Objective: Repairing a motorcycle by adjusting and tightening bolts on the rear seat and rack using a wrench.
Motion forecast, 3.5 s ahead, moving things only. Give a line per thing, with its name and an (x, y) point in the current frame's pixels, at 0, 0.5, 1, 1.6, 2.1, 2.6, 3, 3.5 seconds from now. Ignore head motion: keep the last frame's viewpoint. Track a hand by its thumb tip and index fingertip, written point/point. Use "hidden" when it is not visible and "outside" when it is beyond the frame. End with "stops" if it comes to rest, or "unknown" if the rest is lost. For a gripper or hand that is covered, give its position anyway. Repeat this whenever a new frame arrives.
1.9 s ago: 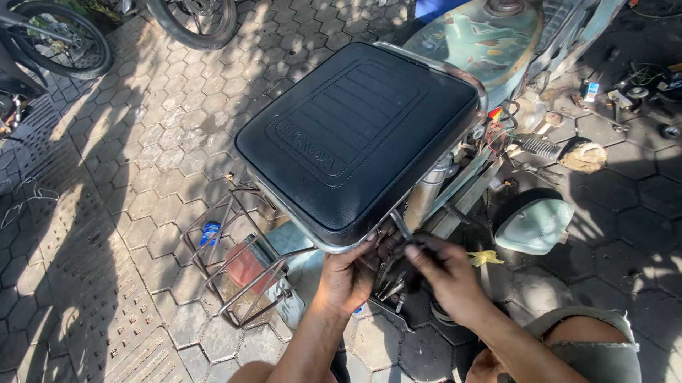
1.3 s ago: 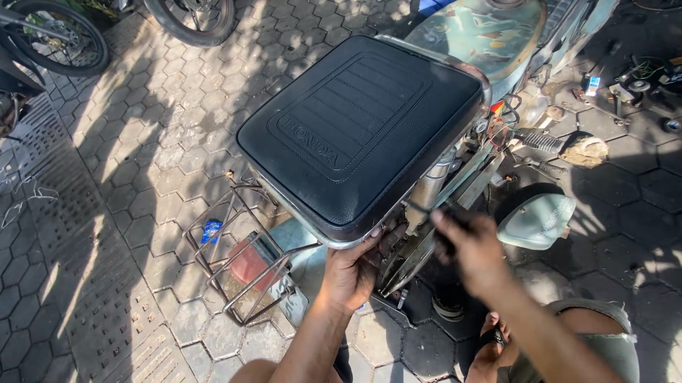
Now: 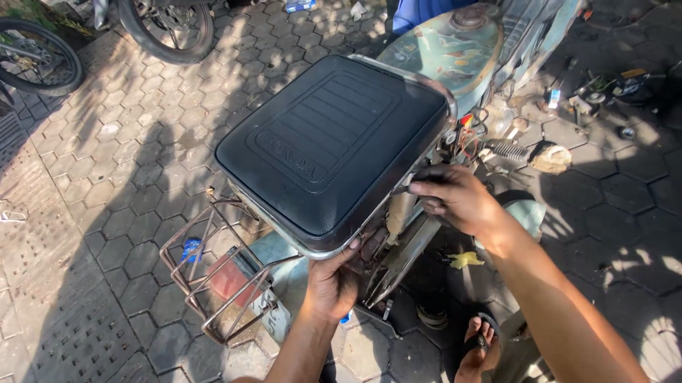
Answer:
metal combination wrench: (411, 186) (388, 235) (405, 220) (410, 187) (397, 233) (417, 213) (400, 233) (417, 203)
left hand: (356, 242)/(353, 213) (357, 246)/(354, 219) (359, 246)/(354, 213) (357, 243)/(354, 213) (360, 249)/(359, 219) (361, 245)/(363, 222) (359, 247)/(359, 219) (364, 245)/(365, 225)
right hand: (417, 190)/(417, 193) (399, 243)/(402, 240) (414, 226)/(413, 228) (419, 186)/(416, 188) (409, 256)/(409, 263) (429, 214)/(429, 225) (403, 252)/(407, 260) (429, 206)/(432, 217)

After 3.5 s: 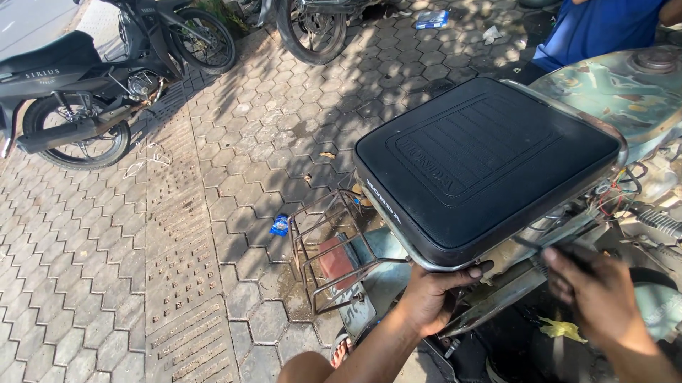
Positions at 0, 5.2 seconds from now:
right hand: (551, 255)/(550, 268) (545, 232)/(529, 229)

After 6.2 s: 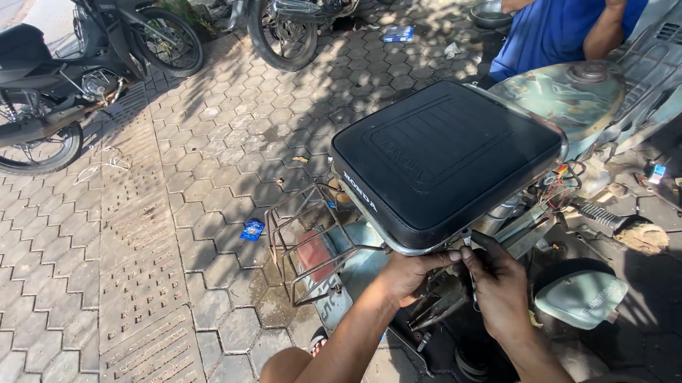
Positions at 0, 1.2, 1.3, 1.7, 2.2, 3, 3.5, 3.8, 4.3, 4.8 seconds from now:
metal combination wrench: (471, 268) (472, 273) (458, 271) (441, 275) (438, 273) (492, 256) (505, 237) (509, 214) (475, 257) (449, 289)
left hand: (456, 257)/(457, 240) (455, 259)/(453, 234) (454, 260)/(453, 235) (452, 255)/(449, 233) (450, 256)/(444, 233) (451, 258)/(449, 231) (452, 260)/(448, 234) (451, 255)/(450, 234) (453, 256)/(447, 231) (448, 261)/(440, 241)
right hand: (465, 251)/(462, 239) (467, 243)/(465, 233) (466, 245)/(464, 233) (454, 255)/(455, 238) (451, 253)/(453, 240) (482, 237)/(476, 230) (519, 235)/(521, 242) (519, 204)/(517, 212) (487, 271)/(481, 275) (452, 274)/(446, 260)

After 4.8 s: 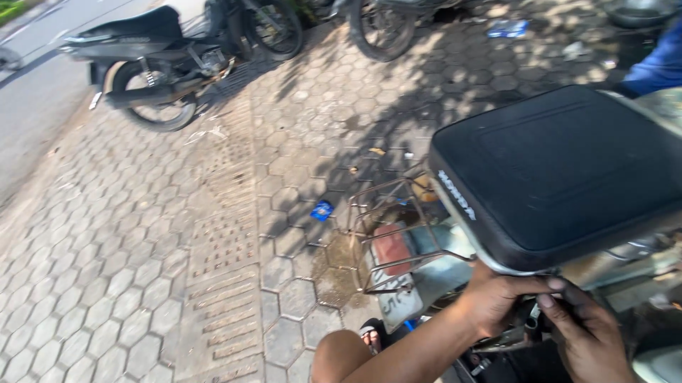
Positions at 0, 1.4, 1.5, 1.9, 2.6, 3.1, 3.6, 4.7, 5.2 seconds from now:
metal combination wrench: (533, 313) (617, 269) (588, 281) (585, 280) (524, 304) (554, 288) (613, 262) (545, 280) (547, 285)
right hand: (541, 297)/(533, 280) (641, 286)/(620, 301) (609, 288)/(592, 293) (599, 302)/(593, 312) (533, 291)/(523, 287) (557, 292)/(546, 293) (623, 262)/(619, 267) (549, 289)/(540, 290) (542, 295)/(533, 296)

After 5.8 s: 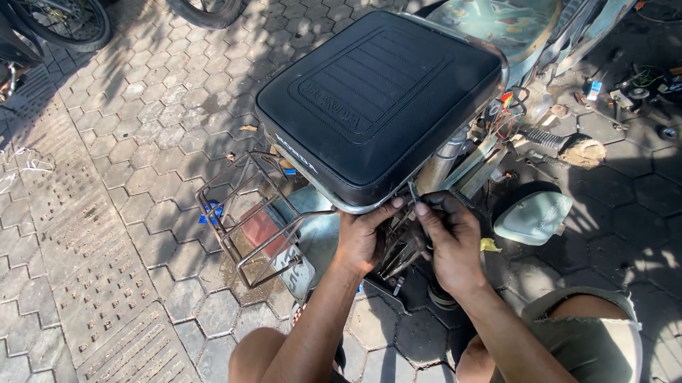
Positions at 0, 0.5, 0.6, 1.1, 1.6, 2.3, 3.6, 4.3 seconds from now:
metal combination wrench: (416, 199) (424, 199) (432, 193) (437, 185) (442, 189) (434, 193) (442, 177) (417, 210)
left hand: (398, 203)/(391, 183) (401, 209)/(397, 180) (403, 210)/(399, 182) (405, 215)/(401, 179) (407, 205)/(402, 180) (401, 204)/(395, 177) (416, 197)/(411, 166) (401, 207)/(396, 187)
right hand: (414, 211)/(413, 211) (428, 210)/(427, 206) (436, 206)/(433, 202) (451, 187)/(447, 188) (457, 194)/(454, 199) (444, 204)/(432, 200) (450, 175)/(442, 182) (414, 213)/(406, 196)

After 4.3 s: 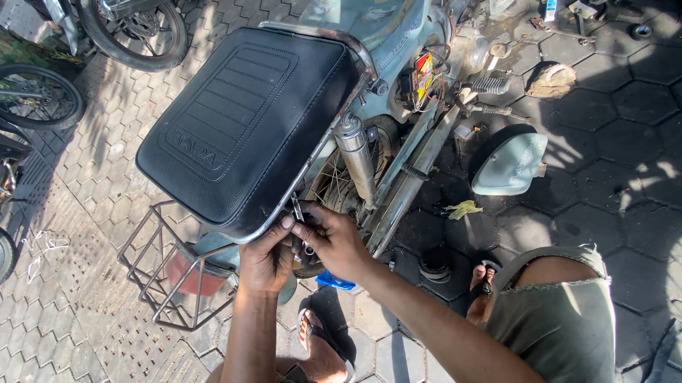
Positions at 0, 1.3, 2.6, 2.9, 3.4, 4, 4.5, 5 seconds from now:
metal combination wrench: (300, 221) (330, 176) (308, 194) (319, 164) (300, 208) (308, 179) (305, 194) (295, 212)
left hand: (287, 222)/(282, 203) (283, 222)/(274, 191) (279, 220)/(271, 193) (279, 221)/(270, 196) (282, 223)/(270, 202) (280, 224)/(267, 200) (275, 222)/(265, 196) (279, 223)/(273, 193)
right hand: (295, 227)/(289, 210) (340, 176)/(347, 177) (313, 199)/(313, 202) (318, 160)/(323, 158) (306, 215)/(308, 209) (312, 175)/(315, 169) (305, 205)/(313, 205) (302, 222)/(298, 204)

